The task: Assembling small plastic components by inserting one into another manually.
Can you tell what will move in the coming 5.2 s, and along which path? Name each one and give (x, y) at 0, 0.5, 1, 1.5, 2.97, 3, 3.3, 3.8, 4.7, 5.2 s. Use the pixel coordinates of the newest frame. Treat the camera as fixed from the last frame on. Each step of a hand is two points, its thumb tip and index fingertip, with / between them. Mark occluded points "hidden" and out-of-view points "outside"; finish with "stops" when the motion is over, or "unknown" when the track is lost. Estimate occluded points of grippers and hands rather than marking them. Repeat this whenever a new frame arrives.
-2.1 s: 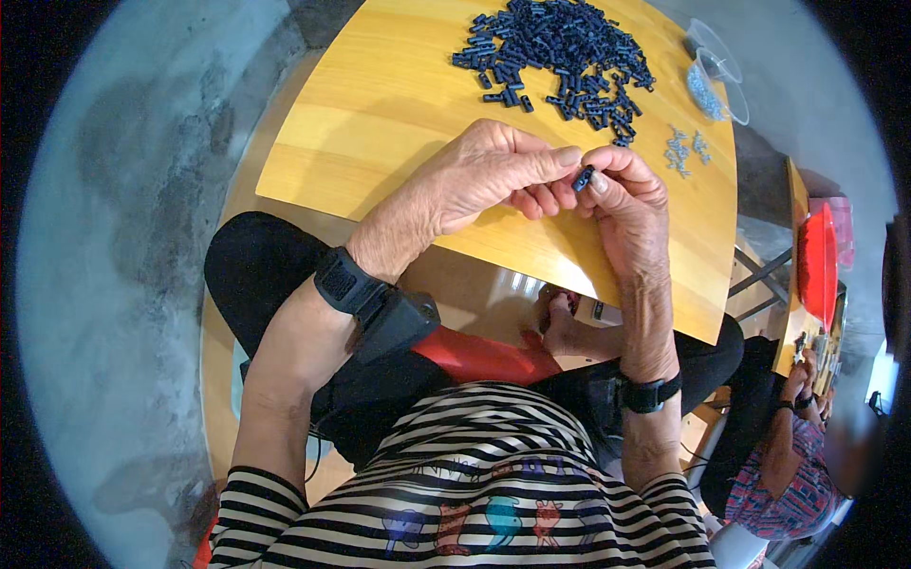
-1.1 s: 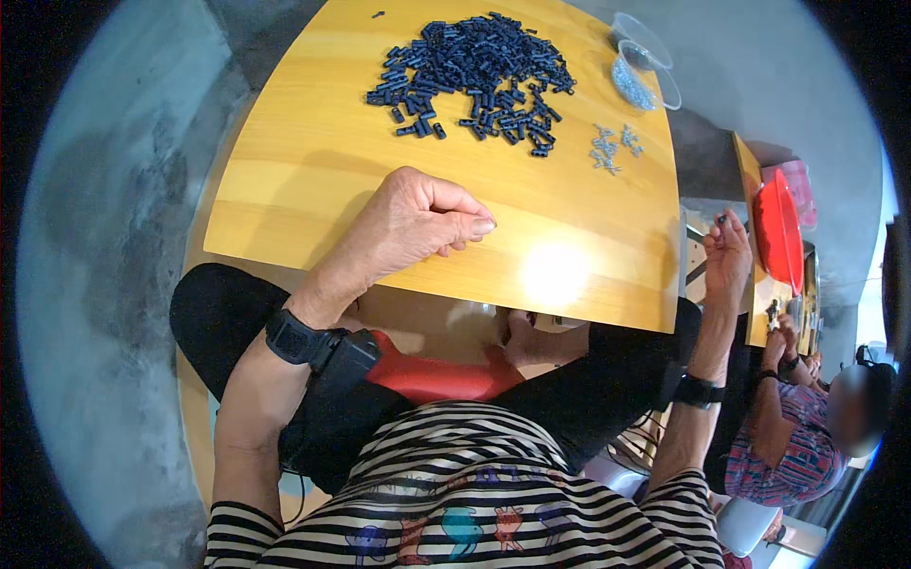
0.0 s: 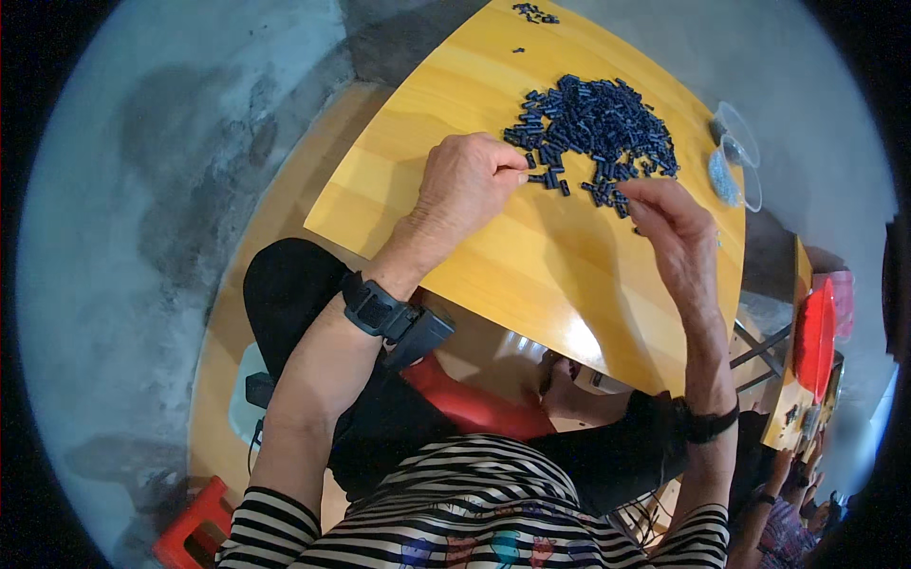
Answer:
dark plastic sleeve: (537, 178) (537, 178) (537, 178) (537, 178) (550, 203) (555, 209) (578, 237) (585, 255) (587, 262) (586, 265)
dark plastic insert plug: hidden hidden hidden (559, 152) (618, 253) stops
left hand: (518, 175)/(515, 166) (506, 176)/(503, 171) (509, 175)/(504, 170) (511, 176)/(509, 169) (536, 203)/(536, 194) (540, 210)/(540, 199) (566, 238)/(570, 229) (573, 260)/(584, 251) (578, 266)/(583, 258) (577, 271)/(585, 261)
right hand: (636, 209)/(628, 193) (580, 165)/(558, 144) (633, 171)/(626, 160) (572, 159)/(568, 146) (627, 261)/(629, 252) (628, 261)/(630, 252) (625, 265)/(633, 250) (632, 264)/(632, 250) (687, 265)/(690, 256) (686, 251)/(688, 244)

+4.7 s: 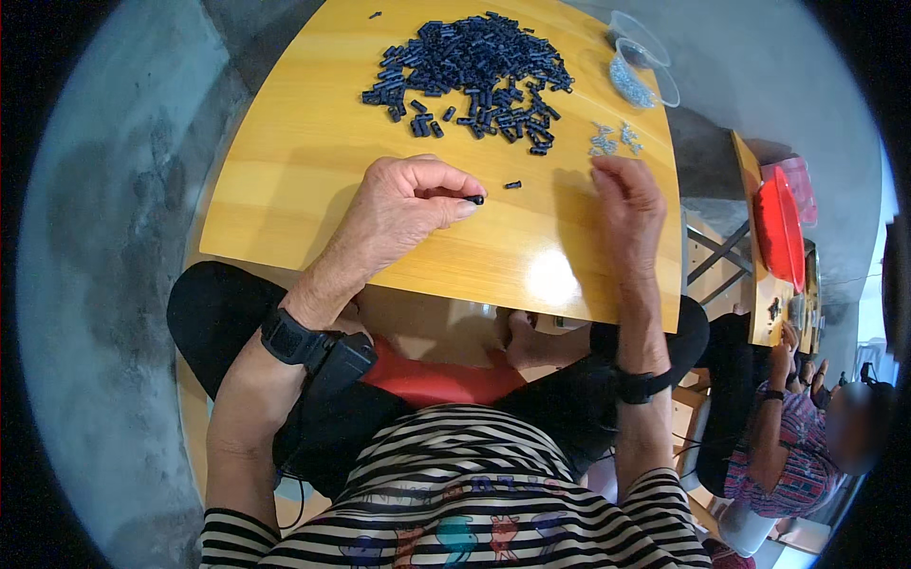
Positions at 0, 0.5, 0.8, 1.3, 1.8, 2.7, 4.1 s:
dark plastic sleeve: (475, 199) (475, 202) (474, 203) (475, 204) (478, 203) (498, 226) (499, 247)
tiny metal spring: hidden hidden hidden hidden hidden (524, 230) (507, 244)
left hand: (467, 207)/(473, 197) (467, 211)/(475, 199) (466, 213)/(472, 199) (467, 214)/(473, 200) (471, 211)/(478, 197) (491, 234)/(498, 217) (488, 252)/(495, 239)
right hand: (601, 175)/(602, 164) (601, 163)/(600, 154) (632, 163)/(631, 157) (601, 163)/(600, 151) (602, 159)/(602, 162) (530, 225)/(513, 207) (512, 243)/(508, 210)

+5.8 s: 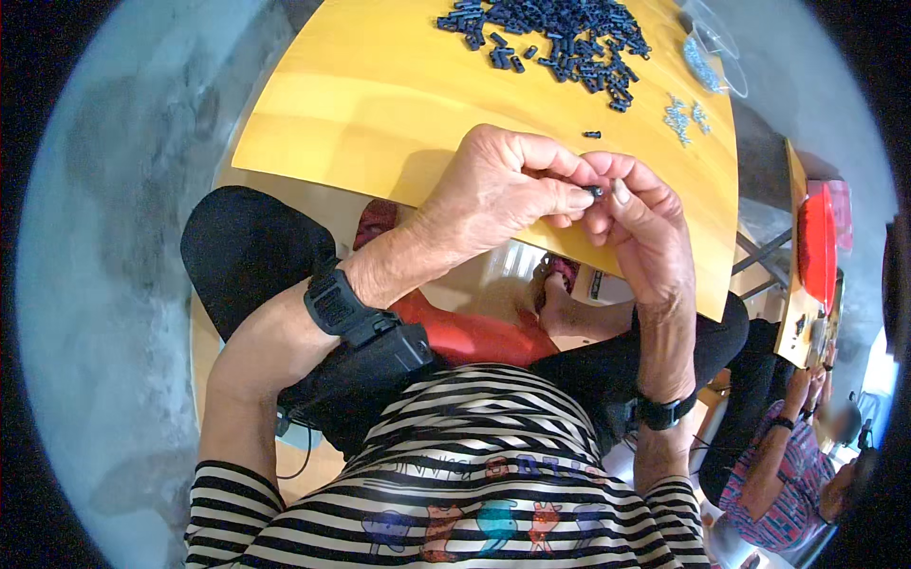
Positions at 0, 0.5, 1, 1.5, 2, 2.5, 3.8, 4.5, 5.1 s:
dark plastic sleeve: (594, 191) (585, 187) (583, 189) (583, 192) (579, 191) (584, 180) (581, 179) stops
dark plastic insert plug: (592, 134) (592, 134) (592, 134) (592, 134) (592, 134) (594, 134) (598, 178) (591, 182) (587, 177)
right hand: (606, 183)/(589, 162) (599, 194)/(604, 191) (596, 189)/(596, 192) (601, 203)/(601, 189) (596, 207)/(597, 189) (617, 134)/(616, 123) (608, 172)/(598, 167) (602, 184)/(599, 176) (599, 177)/(596, 171)

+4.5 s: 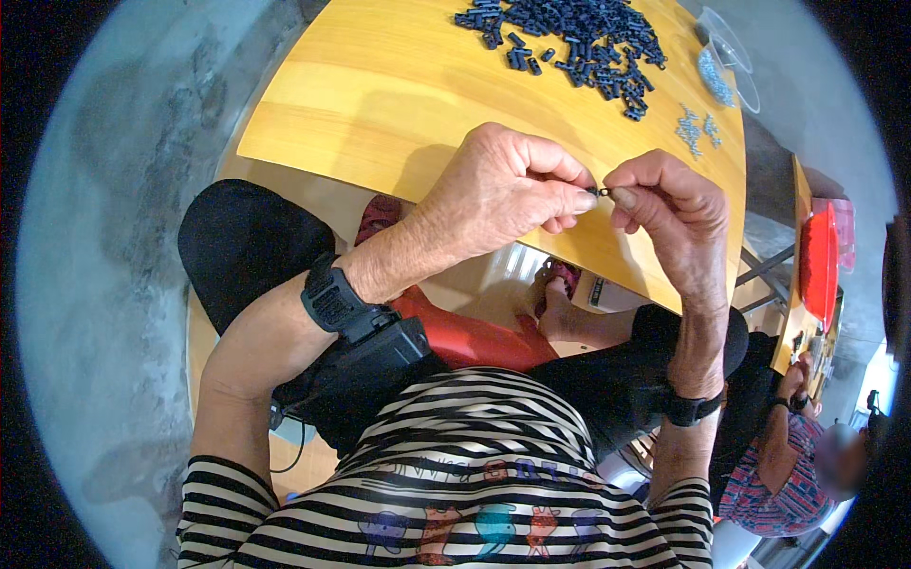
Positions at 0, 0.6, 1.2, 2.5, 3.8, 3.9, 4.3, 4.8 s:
dark plastic sleeve: (591, 191) (590, 186) (590, 167) (600, 171) (597, 162) stops
dark plastic insert plug: (605, 192) (602, 186) (598, 165) (608, 171) (609, 159) (608, 158) (611, 154) (603, 156)
left hand: (587, 201)/(585, 191) (588, 193)/(590, 190) (587, 177)/(588, 176) (595, 179)/(597, 174) (593, 174)/(589, 163) (597, 177)/(591, 163) (606, 176)/(596, 166) (590, 168)/(588, 152)
right hand: (615, 194)/(612, 186) (613, 187)/(610, 181) (607, 167)/(603, 160) (622, 155)/(600, 149) (622, 149)/(609, 146) (618, 148)/(609, 146) (623, 144)/(610, 144) (610, 150)/(608, 147)

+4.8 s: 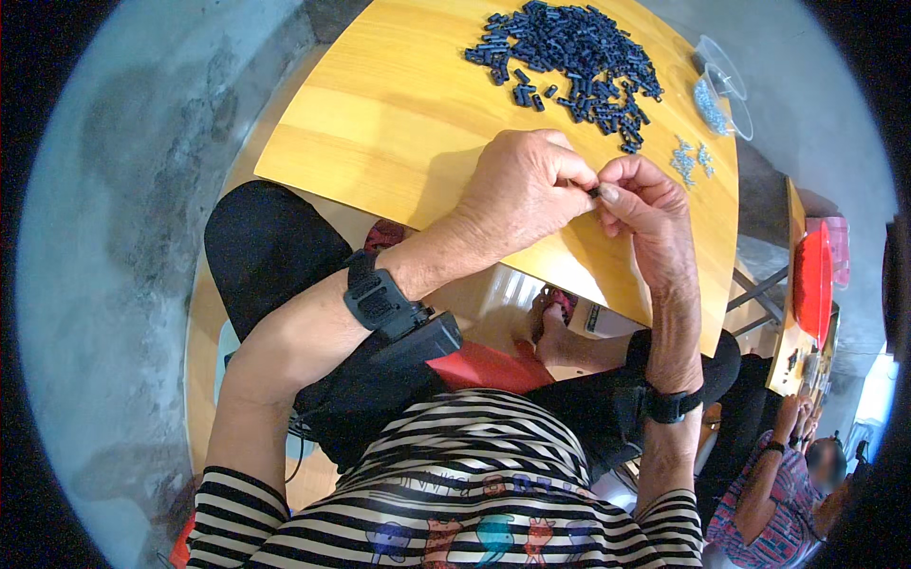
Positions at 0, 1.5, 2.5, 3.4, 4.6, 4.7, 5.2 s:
dark plastic sleeve: (592, 192) (584, 184) (584, 185) (590, 182) (591, 180) (599, 181) (610, 185)
dark plastic insert plug: (598, 191) (590, 182) (588, 183) (595, 180) (597, 177) (603, 180) (615, 181)
left hand: (585, 201)/(584, 186) (580, 193)/(572, 178) (579, 193)/(572, 181) (582, 189)/(577, 175) (599, 197)/(587, 191) (602, 198)/(593, 195) (607, 188)/(600, 194)
right hand: (605, 185)/(603, 181) (609, 168)/(602, 168) (588, 176)/(585, 174) (601, 170)/(594, 171) (600, 174)/(585, 169) (604, 175)/(590, 171) (620, 177)/(603, 169)

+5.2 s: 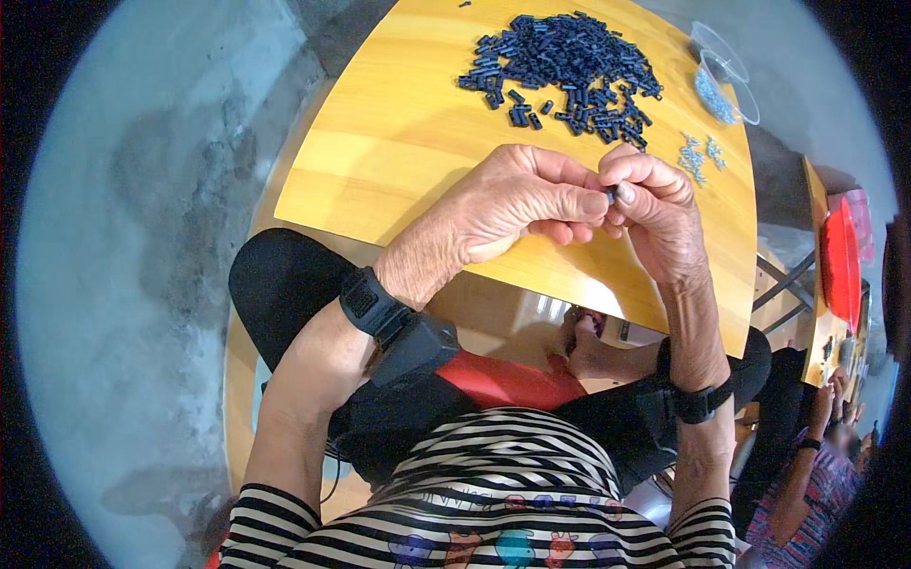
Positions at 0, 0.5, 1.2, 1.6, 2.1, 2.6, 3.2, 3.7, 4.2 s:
dark plastic sleeve: (609, 196) (602, 197) (591, 193) (593, 196) (597, 196) (599, 197) hidden hidden (597, 206)
dark plastic insert plug: (613, 191) (606, 191) hidden hidden hidden (603, 195) hidden hidden (602, 206)
left hand: (605, 200)/(602, 206) (602, 209)/(595, 203) (587, 206)/(587, 190) (589, 205)/(584, 191) (594, 210)/(581, 200) (595, 210)/(587, 197) (590, 206)/(588, 202) (590, 209)/(587, 201) (590, 214)/(588, 203)
right hand: (619, 186)/(602, 181) (621, 187)/(599, 181) (598, 188)/(599, 183) (598, 187)/(598, 181) (601, 187)/(600, 181) (679, 109)/(640, 113) (598, 74)/(554, 83) (595, 77)/(545, 91) (604, 68)/(557, 83)

